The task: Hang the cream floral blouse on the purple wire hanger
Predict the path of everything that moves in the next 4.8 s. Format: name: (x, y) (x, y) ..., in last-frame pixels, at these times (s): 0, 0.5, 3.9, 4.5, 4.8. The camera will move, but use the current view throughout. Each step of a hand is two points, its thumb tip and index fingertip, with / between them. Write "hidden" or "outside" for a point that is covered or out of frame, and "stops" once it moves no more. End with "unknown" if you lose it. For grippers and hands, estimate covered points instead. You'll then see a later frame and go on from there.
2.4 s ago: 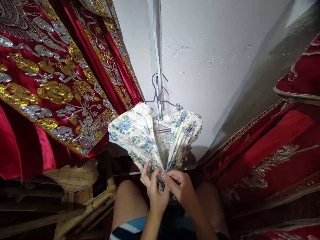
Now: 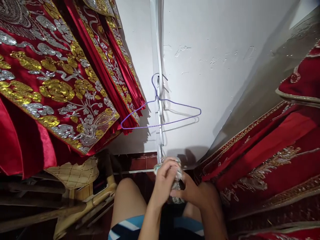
cream floral blouse: (174, 179) (168, 183) (160, 147) (158, 151) (160, 151)
purple wire hanger: (160, 112) (160, 112) (161, 98) (158, 112) (158, 112)
right hand: (171, 189)/(170, 175) (184, 153)/(188, 149) (211, 110)/(207, 118) (176, 164)/(173, 174) (169, 166)/(171, 177)

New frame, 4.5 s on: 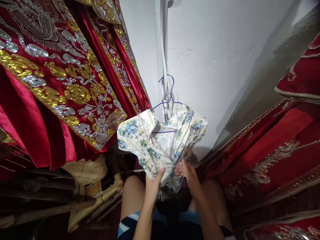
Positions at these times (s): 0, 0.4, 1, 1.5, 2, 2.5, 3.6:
cream floral blouse: (164, 148) (166, 148) (173, 144) (171, 142) (161, 137) (176, 145) (166, 188)
left hand: (163, 167)/(157, 159) (157, 168)/(146, 163) (177, 172)/(179, 178) (169, 127)/(171, 118) (119, 113)/(121, 116) (142, 147)/(143, 147) (150, 183)/(148, 186)
right hand: (182, 160)/(179, 169) (175, 162)/(177, 172) (175, 119)/(174, 126) (176, 120)/(175, 127) (170, 147)/(172, 154) (186, 158)/(188, 167) (189, 184)/(189, 181)

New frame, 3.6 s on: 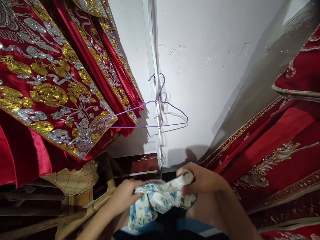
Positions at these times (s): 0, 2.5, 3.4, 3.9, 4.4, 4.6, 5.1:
cream floral blouse: (160, 199) (170, 142) hidden hidden (150, 152) (148, 149) (152, 149)
purple wire hanger: (154, 113) (174, 98) hidden hidden (157, 112) stops
left hand: (144, 192)/(141, 196) (129, 123)/(114, 104) unknown
right hand: (183, 195)/(184, 191) (226, 116)/(221, 116) (204, 198)/(181, 166) (190, 196)/(179, 178) (165, 165)/(167, 175) (165, 165)/(169, 175) (174, 168)/(179, 176)

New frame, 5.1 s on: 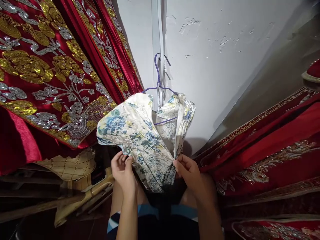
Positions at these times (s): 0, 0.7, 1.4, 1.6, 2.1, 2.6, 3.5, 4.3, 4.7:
cream floral blouse: (151, 140) (160, 136) (152, 135) (153, 133) (156, 125) (164, 144) (165, 183) (149, 165) (148, 158)
left hand: (132, 155)/(123, 153) (168, 165)/(170, 170) (156, 137)/(159, 129) (161, 116)/(164, 110) (106, 91)/(107, 93) (126, 146)/(127, 148) (151, 162)/(148, 151) (117, 171)/(117, 168) (111, 154)/(116, 153)
right hand: (174, 160)/(178, 168) (169, 156)/(172, 161) (167, 111)/(168, 117) (166, 115)/(166, 121) (164, 129)/(169, 136) (167, 157)/(171, 165) (178, 200)/(160, 178) (171, 122)/(168, 121) (171, 117)/(175, 126)

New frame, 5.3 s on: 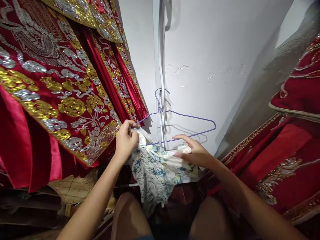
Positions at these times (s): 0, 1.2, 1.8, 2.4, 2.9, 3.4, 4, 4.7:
cream floral blouse: (159, 168) (170, 159) (161, 162) (131, 198) (159, 157) (162, 160) (157, 159) (159, 160)
purple wire hanger: (167, 124) (160, 118) (122, 119) (130, 159) (160, 115) (167, 125) stops
left hand: (134, 133)/(137, 127) (132, 127)/(135, 125) (130, 130)/(129, 135) (152, 145)/(155, 149) (144, 171)/(143, 162) (166, 188)/(159, 175) (166, 189)/(159, 176) (163, 186)/(160, 178)

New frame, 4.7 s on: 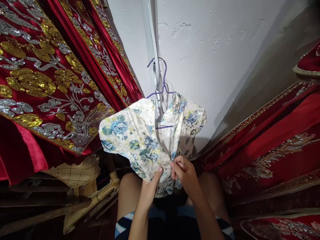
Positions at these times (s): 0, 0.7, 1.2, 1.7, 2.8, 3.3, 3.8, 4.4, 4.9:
cream floral blouse: (155, 143) (150, 141) (164, 136) (162, 136) (164, 137) (160, 139) (161, 135) (153, 135) (167, 140)
left hand: (160, 168)/(158, 160) (151, 164)/(143, 158) (168, 172)/(166, 168) (172, 174)/(172, 178) (175, 179)/(173, 187) (160, 133)/(163, 127) (160, 105)/(159, 115) (99, 97)/(106, 104) (124, 134)/(123, 125)
right hand: (169, 162)/(174, 169) (173, 164)/(175, 168) (171, 171)/(172, 176) (174, 166)/(173, 170) (168, 108)/(169, 111) (170, 109)/(169, 111) (163, 124)/(161, 127) (162, 151)/(172, 156) (166, 150)/(171, 156)

